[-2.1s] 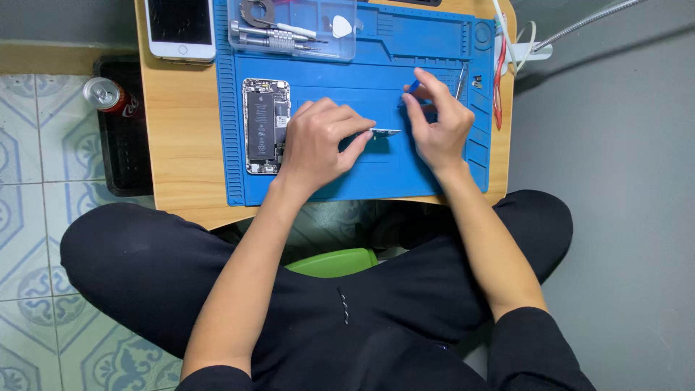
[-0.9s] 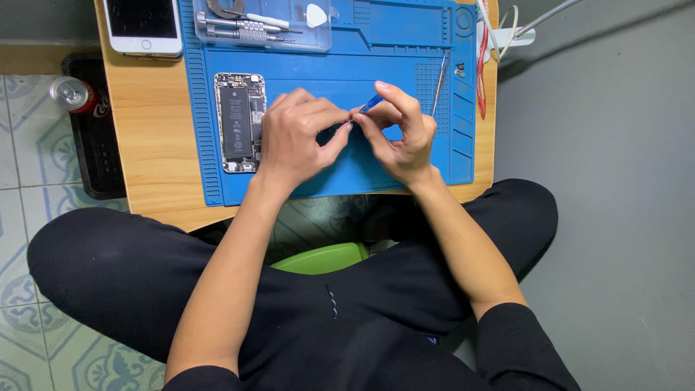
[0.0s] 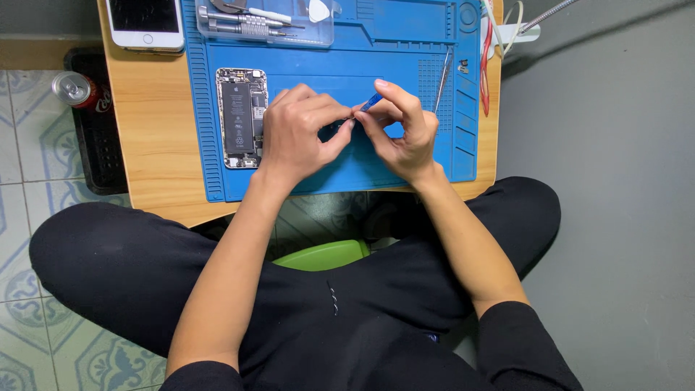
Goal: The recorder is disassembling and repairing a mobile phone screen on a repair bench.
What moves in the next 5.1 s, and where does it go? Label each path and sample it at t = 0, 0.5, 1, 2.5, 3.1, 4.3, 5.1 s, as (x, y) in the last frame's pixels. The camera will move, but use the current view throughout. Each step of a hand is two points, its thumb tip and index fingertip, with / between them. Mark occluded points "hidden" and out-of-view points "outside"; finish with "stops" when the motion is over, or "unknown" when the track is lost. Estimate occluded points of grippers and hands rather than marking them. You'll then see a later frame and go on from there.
small blue screwdriver: (368, 104) (373, 102) (371, 103) (365, 104) (366, 103) (398, 85) (417, 77)
left hand: (352, 115)/(350, 119) (352, 117)/(349, 118) (352, 116)/(349, 118) (349, 113)/(347, 116) (345, 116)/(346, 113) (345, 115)/(350, 109) (340, 105)/(338, 103)
right hand: (361, 110)/(378, 83) (371, 100)/(382, 80) (371, 100)/(379, 79) (359, 99)/(361, 91) (357, 105)/(364, 87) (392, 88)/(422, 50) (415, 76)/(443, 44)

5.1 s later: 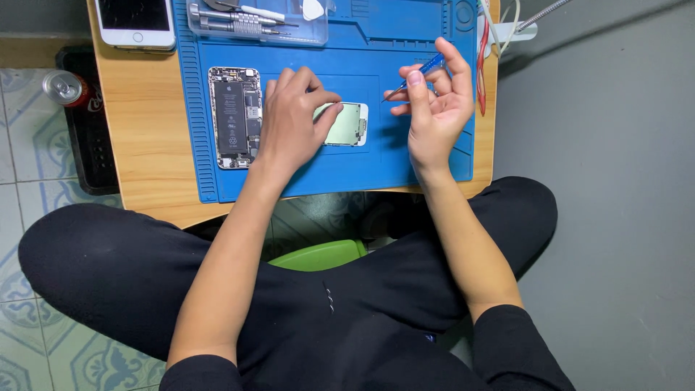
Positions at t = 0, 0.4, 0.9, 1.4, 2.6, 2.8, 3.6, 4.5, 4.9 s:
white phone screen assembly: (335, 124) (322, 111) stops
small blue screwdriver: (416, 75) (412, 79) (389, 93) (393, 84) outside stops
curved metal tweezers: (433, 65) (433, 65) (433, 65) (433, 65) (433, 65) (425, 70) (402, 85) (413, 93) (410, 96)
left hand: (339, 103)/(337, 101) (335, 99)/(335, 99) (360, 131)/(360, 120) (353, 121)/(357, 120) (330, 120)/(331, 116) (334, 121)/(335, 120) (344, 124)/(342, 123) (347, 122)/(346, 124) (346, 124)/(347, 127)
right hand: (414, 74)/(443, 41) (409, 80)/(436, 45) (389, 90)/(411, 58) (406, 77)/(416, 68) outside (409, 33)/(414, 36) (413, 88)/(407, 72) (379, 101)/(364, 118) (375, 102)/(363, 122)

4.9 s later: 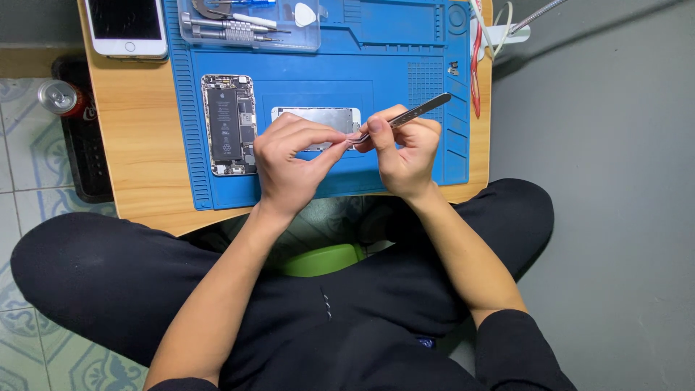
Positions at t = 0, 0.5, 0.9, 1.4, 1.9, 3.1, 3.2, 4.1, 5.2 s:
white phone screen assembly: (317, 121) (317, 121) (317, 121) (317, 121) (317, 121) (337, 128) (336, 126) (313, 132) (325, 119)
small blue screwdriver: (250, 2) (250, 2) (250, 2) (250, 2) (250, 2) (250, 2) (250, 2) (250, 2) (381, 79)
curved metal tweezers: (405, 116) (402, 118) (458, 53) (432, 39) (439, 45) (429, 62) (426, 61) (399, 70) (399, 70)
left hand: (343, 135)/(344, 139) (343, 133)/(345, 139) (335, 150)/(335, 120) (333, 151)/(332, 116) (333, 150)/(337, 119) (329, 136)/(343, 108) (327, 132)/(343, 106) (331, 129)/(334, 122) (340, 118)/(338, 115)
right hand: (372, 114)/(360, 133) (368, 115)/(357, 136) (433, 45)/(420, 56) (408, 38)/(403, 50) (416, 37)/(409, 47) (431, 91)/(434, 66) (429, 94)/(429, 68) (289, 17)/(277, 6) (377, 76)/(375, 62)

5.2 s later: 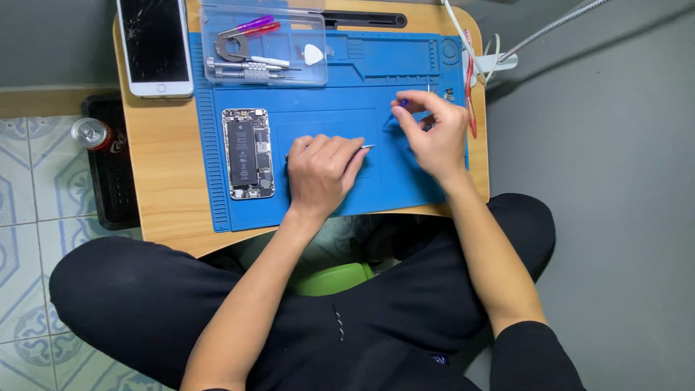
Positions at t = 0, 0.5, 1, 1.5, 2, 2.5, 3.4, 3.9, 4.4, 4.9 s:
white phone screen assembly: (364, 148) (364, 148) (351, 158) stops
small blue screwdriver: (397, 109) (389, 113) (382, 136) (379, 135) (377, 137) (379, 136) (373, 139) stops
right hand: (397, 108)/(396, 96) (391, 120)/(400, 95) (376, 143)/(399, 122) (373, 143)/(390, 122) (374, 142)/(389, 127) (374, 141)/(389, 126) (371, 137)/(374, 130) (371, 136)/(374, 127) (376, 131)/(379, 118) (369, 137)/(372, 128)

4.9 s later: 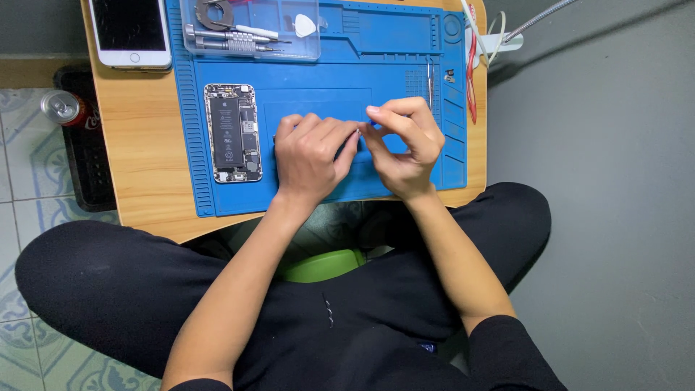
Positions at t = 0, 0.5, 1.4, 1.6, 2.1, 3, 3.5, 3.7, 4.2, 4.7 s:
white phone screen assembly: (343, 142) (344, 143) (344, 143) (344, 140) (332, 126) (319, 127) stops
small blue screwdriver: (368, 122) (369, 121) (375, 117) (395, 111) (414, 101) (385, 120) (385, 118) (392, 105) (269, 21) (237, 20)
left hand: (358, 127)/(356, 128) (358, 127)/(356, 129) (358, 127)/(356, 129) (356, 126)/(355, 126) (341, 145)/(339, 98) (354, 139)/(359, 130) (347, 131)/(354, 125) (341, 139)/(348, 134) (338, 144)/(340, 137) (342, 140)/(335, 141)
right hand: (363, 119)/(366, 108) (369, 118)/(372, 101) (372, 119)/(383, 94) (397, 111)/(419, 80) (410, 105)/(437, 72) (389, 111)/(408, 101) (385, 110)/(405, 106) (401, 95)/(409, 103) (277, 31)/(274, 22) (255, 24)/(249, 16)

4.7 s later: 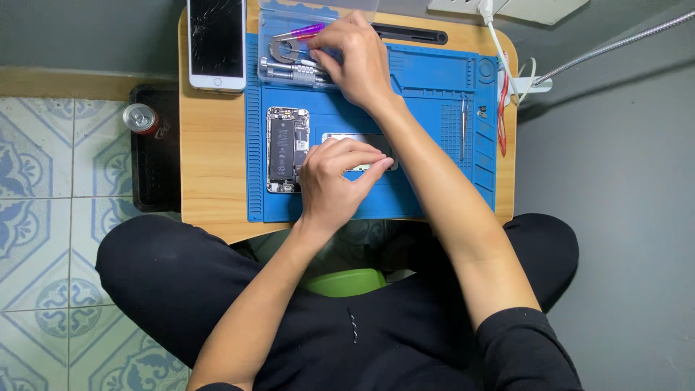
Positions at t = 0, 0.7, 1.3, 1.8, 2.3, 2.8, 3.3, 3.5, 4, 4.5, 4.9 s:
small blue screwdriver: (303, 51) (319, 57) stops
curved metal tweezers: (464, 129) (468, 112) (464, 147) (465, 155) (464, 159) (459, 157) (454, 155) (458, 148) (490, 92) (479, 90) (478, 89)
left hand: (387, 161)/(381, 161) (385, 160)/(385, 159) (384, 160)/(385, 163) (384, 160)/(386, 165) (386, 163)/(387, 167) (386, 162)/(388, 170) (389, 161)/(387, 166) (382, 167)/(381, 152) (361, 172)/(365, 151) stops
right hand: (316, 54)/(312, 48) (464, 116)/(478, 120) (459, 125)/(450, 120) (426, 157)/(421, 153) (416, 157)/(416, 159) (410, 155)/(410, 158) (407, 154)/(406, 161) (413, 144)/(411, 150) (459, 86)/(460, 88) (451, 84)/(451, 84) (450, 84)/(449, 84)

